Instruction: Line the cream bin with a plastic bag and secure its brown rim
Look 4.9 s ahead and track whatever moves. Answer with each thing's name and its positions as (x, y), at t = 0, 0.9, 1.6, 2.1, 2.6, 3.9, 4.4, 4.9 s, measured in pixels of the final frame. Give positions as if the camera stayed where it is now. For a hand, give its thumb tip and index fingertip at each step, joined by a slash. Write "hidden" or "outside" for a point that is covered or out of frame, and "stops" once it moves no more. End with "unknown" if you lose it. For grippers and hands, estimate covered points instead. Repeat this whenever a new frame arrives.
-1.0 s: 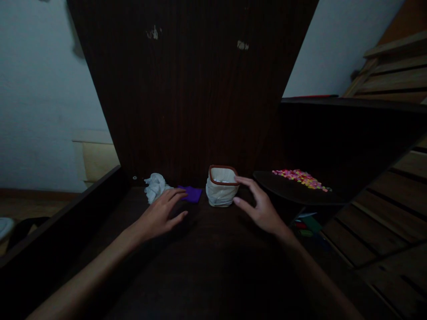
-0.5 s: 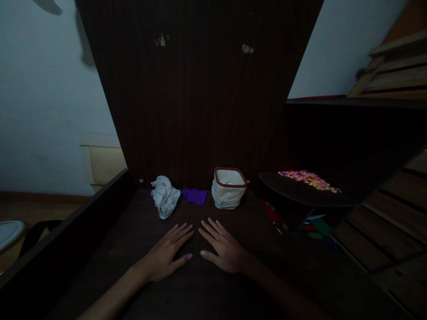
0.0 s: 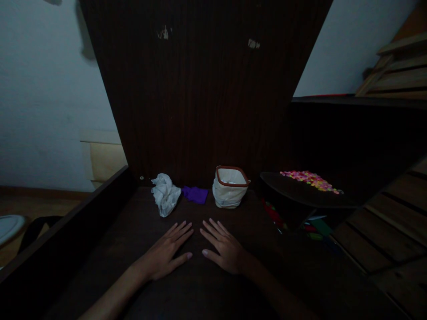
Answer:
cream bin: (230, 188) (230, 188) (230, 188) (230, 188) (229, 189) (193, 235) (192, 236) (189, 240)
brown bin rim: (232, 176) (232, 176) (232, 176) (232, 176) (231, 177) (196, 222) (193, 224) (191, 221)
white plastic bag with crumpled paper: (230, 189) (230, 189) (230, 189) (230, 189) (227, 192) (194, 229) (191, 229) (188, 231)
right hand: (203, 254)/(199, 231) (203, 253)/(199, 231) (203, 253)/(198, 232) (226, 220)/(219, 209) (233, 189)/(228, 185) (201, 245)/(194, 247) (190, 250)/(193, 258) (196, 235)/(196, 247)

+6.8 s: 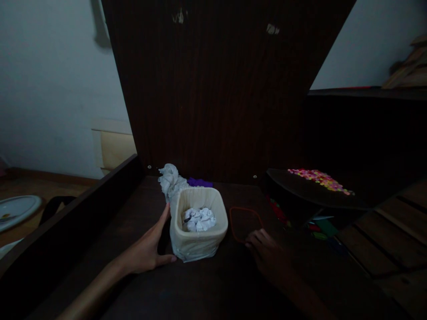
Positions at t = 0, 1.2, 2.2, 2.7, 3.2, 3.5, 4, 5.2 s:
white plastic bag with crumpled paper: (199, 223) (196, 222) (199, 217) (200, 185) (200, 186) (200, 199) (201, 193) (208, 174)
left hand: (176, 255)/(168, 205) (164, 236)/(162, 260) (174, 227)/(163, 192) (161, 164)/(146, 159) (169, 155)/(168, 164) (166, 176)/(161, 186) unknown
right hand: (249, 242)/(245, 246) (230, 239)/(225, 230) (250, 227)/(258, 210) (250, 189)/(263, 171) (232, 178)/(231, 172) (234, 183)/(236, 195) (227, 169)/(217, 175) (218, 150)/(223, 149)

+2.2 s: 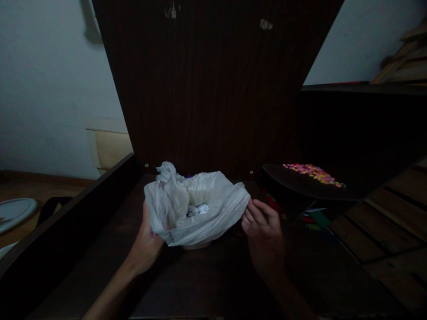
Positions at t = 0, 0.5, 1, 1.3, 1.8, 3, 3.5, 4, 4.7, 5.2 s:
white plastic bag with crumpled paper: (196, 212) (197, 180) (197, 182) (198, 195) (198, 189) (205, 170) (202, 171) (204, 171) (210, 173) (215, 180)
left hand: (172, 221)/(160, 189) (157, 161)/(142, 156) (165, 152)/(164, 162) (163, 173)/(158, 184) unknown
right hand: (245, 219)/(253, 203) (245, 183)/(257, 165) (229, 173)/(227, 167) (230, 178)/(233, 190) (223, 165)/(214, 171) (213, 145)/(218, 145) (207, 152)/(207, 150) unknown

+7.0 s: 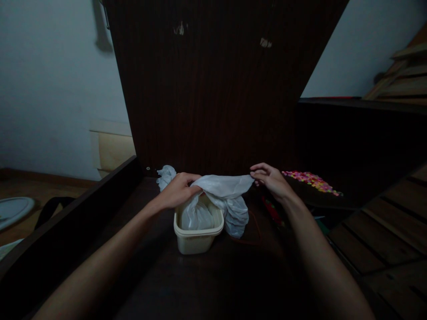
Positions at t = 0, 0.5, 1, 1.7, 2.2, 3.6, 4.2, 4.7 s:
white plastic bag with crumpled paper: (213, 198) (207, 201) (214, 198) (217, 229) (224, 223) (218, 206) (209, 213) (204, 208)
left hand: (204, 188)/(206, 193) (210, 183)/(212, 176) (211, 188)/(210, 171) (229, 205)/(216, 187) (239, 220)/(233, 214) (254, 238)/(254, 259) (192, 245)/(200, 244) (175, 211)/(182, 213)
right hand: (249, 171)/(251, 169) (212, 194)/(199, 161) (218, 183)/(206, 169) (214, 175)/(216, 160) (214, 175)/(211, 172) (213, 190)/(207, 178) (215, 205)/(207, 181) (209, 210)/(204, 189)

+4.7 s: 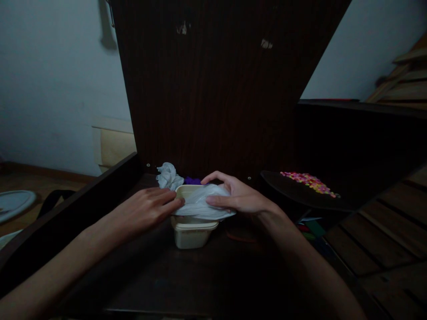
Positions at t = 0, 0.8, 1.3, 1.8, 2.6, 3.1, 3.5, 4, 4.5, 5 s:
white plastic bag with crumpled paper: (201, 204) (197, 202) (199, 198) (200, 189) (198, 197) (198, 199) stops
left hand: (173, 205)/(180, 208) (195, 176)/(193, 172) (199, 173)/(188, 186) (200, 169)/(204, 164) (205, 176)/(201, 169) (204, 179)/(207, 185) (205, 198)/(205, 198) (204, 180)/(206, 185) (202, 190)/(205, 189) (204, 190)/(212, 170)
right hand: (205, 205)/(201, 185) (193, 211)/(190, 182) (200, 200)/(195, 174) (200, 196)/(198, 180) (212, 189)/(206, 178) (211, 187)/(209, 177) (207, 190)/(206, 179) (207, 184)/(208, 177) (211, 181)/(212, 172) (207, 184)/(213, 174)

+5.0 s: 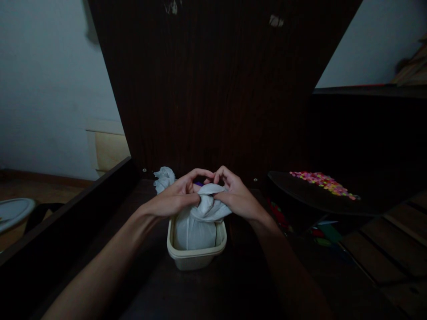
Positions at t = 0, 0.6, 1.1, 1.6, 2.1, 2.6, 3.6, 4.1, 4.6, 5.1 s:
white plastic bag with crumpled paper: (199, 220) (199, 217) (199, 217) (200, 219) (203, 221) (202, 215) (205, 212) (207, 213) (206, 210) (205, 217)
left hand: (206, 206)/(215, 179) (205, 202)/(209, 168) (205, 197)/(206, 164) (205, 198)/(208, 190) (217, 206)/(216, 203) (211, 190)/(205, 200) (223, 219)/(222, 185) (205, 221)/(219, 188) (201, 221)/(216, 189) (223, 211)/(221, 200)
right hand: (210, 196)/(216, 184) (217, 189)/(214, 182) (213, 195)/(208, 183) (219, 188)/(215, 190) (226, 180)/(215, 177) (224, 180)/(226, 158) (219, 169)/(225, 171) (235, 162)/(241, 162) (244, 159)/(251, 160) (226, 167)/(229, 165)

